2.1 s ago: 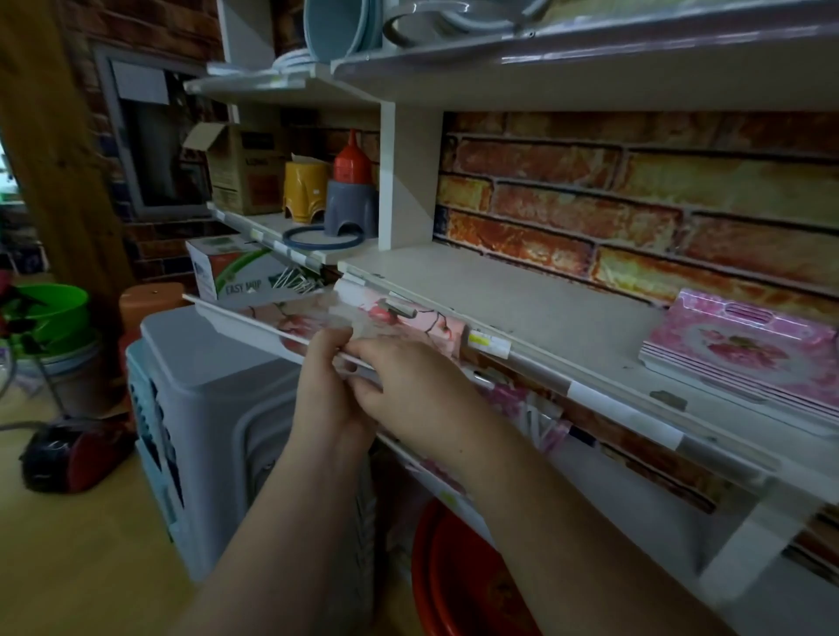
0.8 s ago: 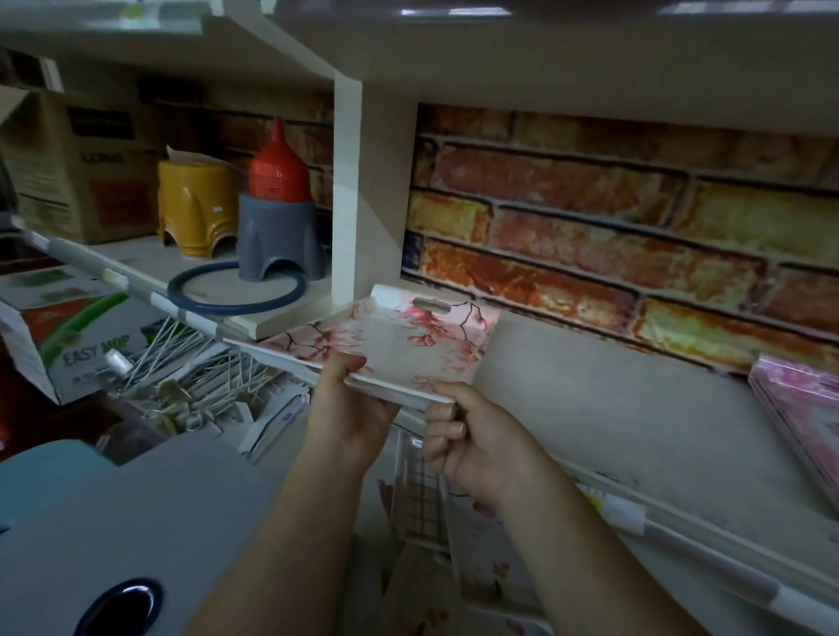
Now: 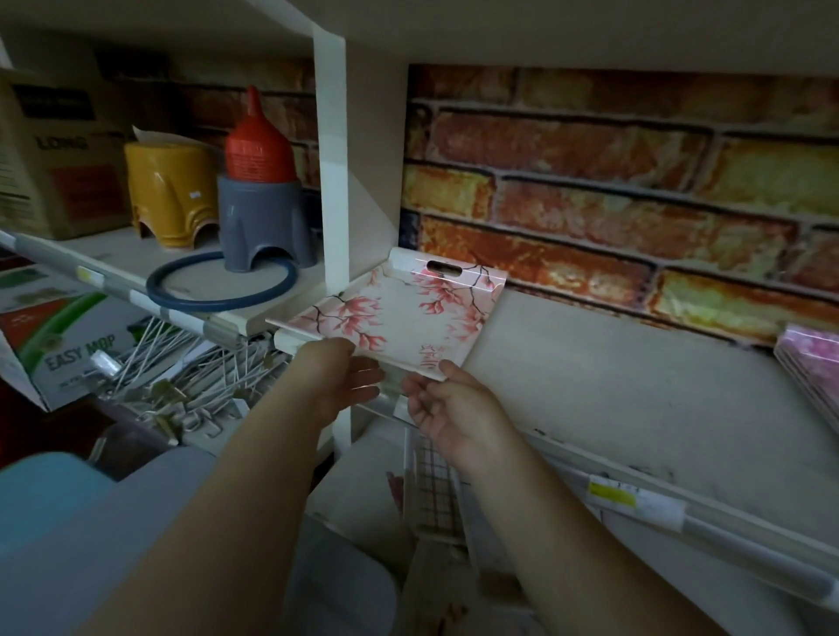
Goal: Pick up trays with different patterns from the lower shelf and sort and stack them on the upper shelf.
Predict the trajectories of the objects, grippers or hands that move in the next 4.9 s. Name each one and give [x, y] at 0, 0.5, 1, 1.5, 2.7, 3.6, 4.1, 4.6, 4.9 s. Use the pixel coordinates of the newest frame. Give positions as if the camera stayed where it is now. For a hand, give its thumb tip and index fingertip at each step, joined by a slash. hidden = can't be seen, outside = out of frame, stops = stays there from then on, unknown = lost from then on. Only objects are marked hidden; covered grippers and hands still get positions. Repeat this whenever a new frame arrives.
white tray with red blossom branches: [400, 315] [430, 310] stops
white tray with pink flowers: [489, 551] [489, 551] [489, 551] [587, 560] outside hidden [464, 401] [455, 296] [449, 303]
left hand: [353, 349]/[367, 351] [385, 360]/[396, 363] [496, 499]/[505, 508] [576, 585]/[557, 592] outside/[739, 625] unknown
right hand: [417, 396]/[424, 360] [420, 372]/[434, 351] [502, 512]/[493, 509] [566, 622]/[553, 601] outside unknown

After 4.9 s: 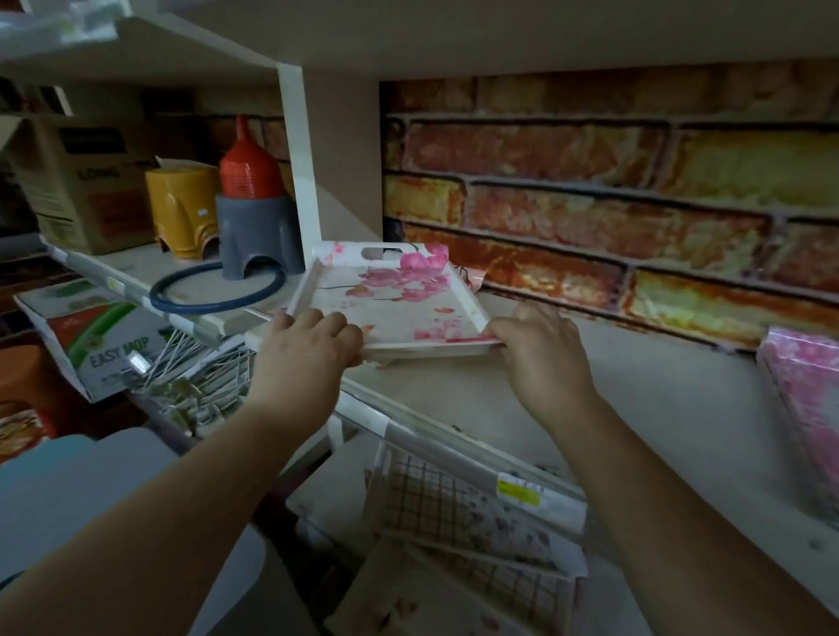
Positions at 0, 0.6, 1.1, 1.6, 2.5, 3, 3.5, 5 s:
white tray with pink flowers: [389, 304] [408, 316] [366, 303] [372, 309] stops
plaid tray with small flowers: [472, 514] [472, 514] [472, 514] [472, 514] [472, 514] [472, 514] [466, 515] outside
left hand: [348, 355]/[346, 350] [343, 358]/[343, 353] [332, 370]/[341, 303] [341, 395]/[351, 330] [407, 546]/[399, 518] unknown
right hand: [502, 350]/[489, 337] [484, 365]/[468, 350] [366, 351]/[352, 327] [384, 371]/[378, 336] [442, 532]/[428, 530] [440, 581]/[431, 561] [375, 528]/[382, 519] outside

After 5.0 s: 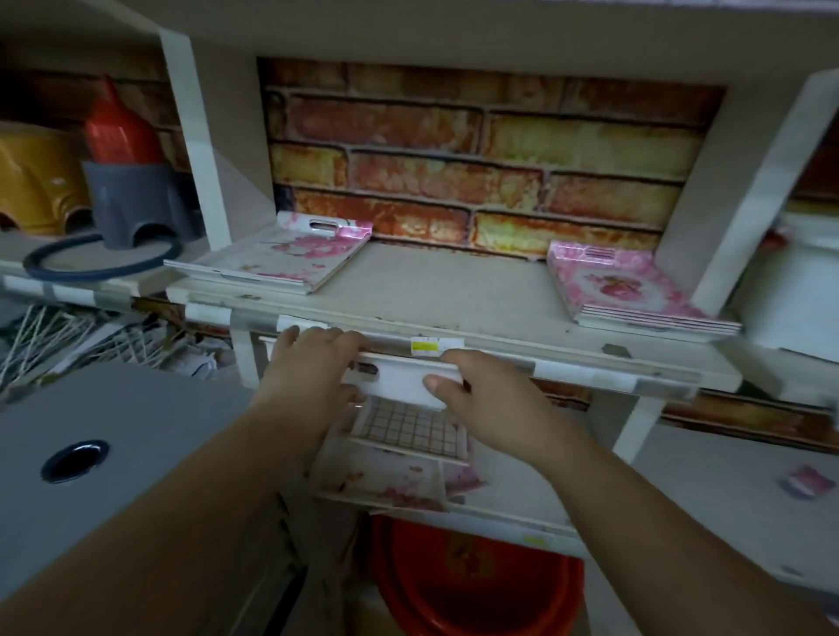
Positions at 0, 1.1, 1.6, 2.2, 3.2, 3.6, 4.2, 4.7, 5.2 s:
plaid tray with small flowers: [393, 376] [480, 425] [442, 432] [439, 321] [451, 292] [449, 287] [491, 266] stops
plaid tray with bird motif: [409, 429] [409, 429] [409, 429] [409, 429] [409, 429] [409, 429] [409, 429] [419, 419] [425, 406]
left hand: [363, 387]/[366, 343] [614, 630]/[558, 513] outside [362, 390]/[373, 389] [402, 294]/[411, 305] [401, 287]/[402, 313] [397, 375]/[401, 409] [384, 446]/[390, 456] [384, 435]/[392, 442]
right hand: [425, 375]/[423, 361] outside/[655, 396] [657, 514]/[634, 470] [594, 327]/[544, 328] [492, 315]/[476, 322] [487, 298]/[462, 328] [415, 416]/[411, 430] [413, 458]/[401, 442] [410, 433]/[396, 411]

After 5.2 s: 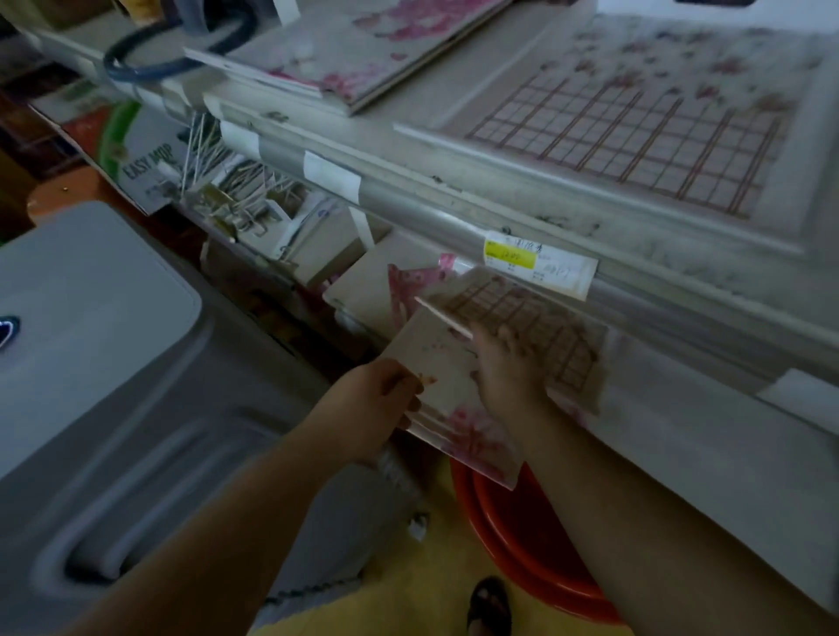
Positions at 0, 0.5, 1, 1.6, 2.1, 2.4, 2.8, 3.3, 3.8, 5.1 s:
plaid tray with bird motif: [524, 328] [463, 302] [395, 338] outside outside outside outside [555, 3] [669, 104] [651, 96]
left hand: [411, 378]/[418, 393] [384, 376]/[398, 398] [57, 618]/outside unknown
right hand: [484, 363]/[474, 326] [452, 368]/[440, 322] unknown

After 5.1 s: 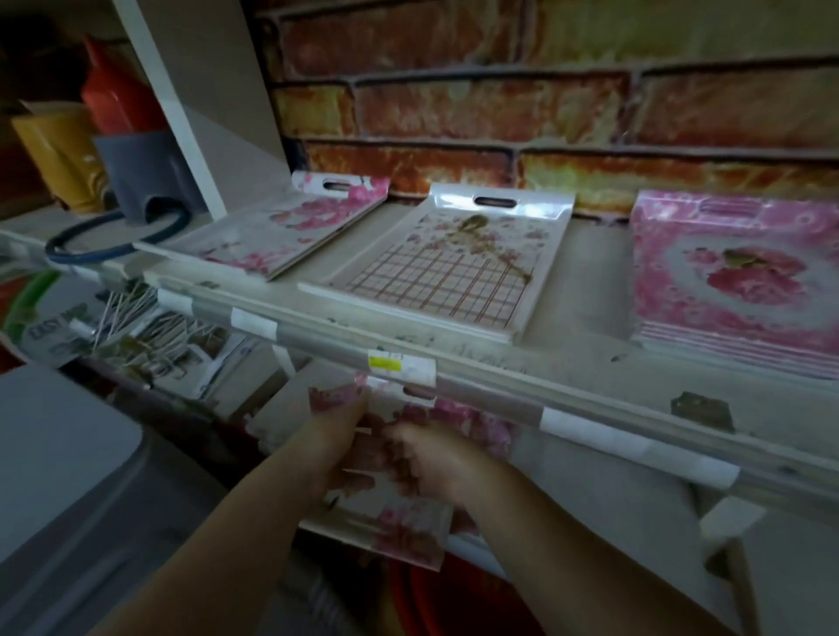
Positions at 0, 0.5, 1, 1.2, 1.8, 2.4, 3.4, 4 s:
white tray with pink flowers: [387, 492] [383, 454] [371, 448] [375, 434] [348, 460] outside [202, 365] [417, 270]
left hand: [371, 398]/[384, 431] [344, 498]/[355, 495] [346, 518]/[351, 505] [339, 480]/[346, 465] [307, 490]/[335, 458] outside/[148, 582] [174, 525]/[208, 486] [329, 343]/[338, 319]
right hand: [380, 435]/[374, 444] [380, 521]/[382, 529] [370, 504]/[383, 500] [375, 476]/[372, 470] [384, 512]/[393, 476] [289, 567]/[305, 530] [365, 457]/[359, 431] [417, 353]/[411, 340]

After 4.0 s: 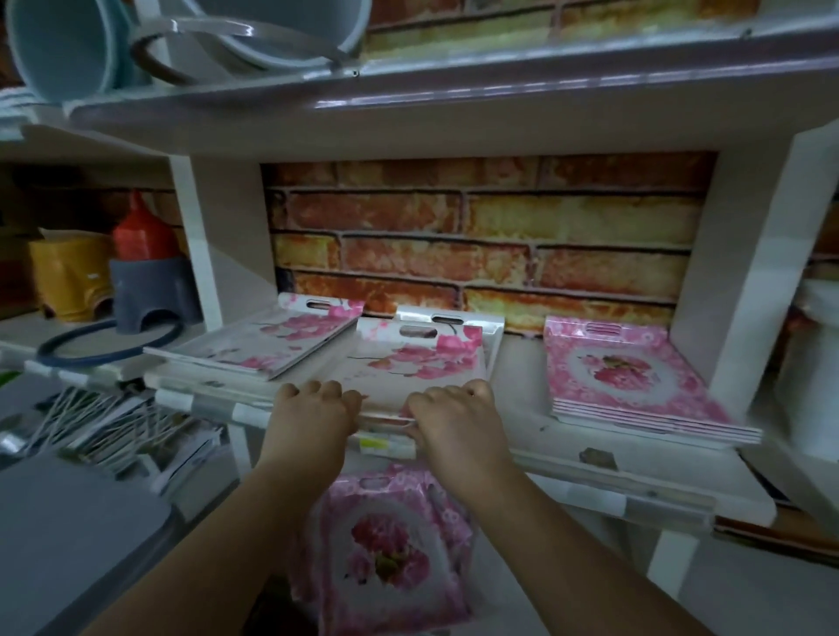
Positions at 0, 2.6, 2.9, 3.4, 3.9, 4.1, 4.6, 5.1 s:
pink rose tray: [387, 551] [385, 534] [376, 515] [300, 520] [34, 445] outside [106, 308] [322, 331]
left hand: [347, 418]/[352, 401] [345, 614]/[358, 583] [327, 587]/[342, 546] [246, 567]/[263, 491] [100, 480]/[141, 370] [86, 476]/[74, 361] [49, 397]/[73, 356] [306, 367]/[325, 376]
right hand: [413, 421]/[408, 412] [426, 612]/[417, 601] [416, 568]/[408, 557] [359, 533]/[357, 512] [211, 507]/[241, 478] [154, 465]/[194, 439] [271, 395]/[278, 397] [360, 404]/[375, 380]

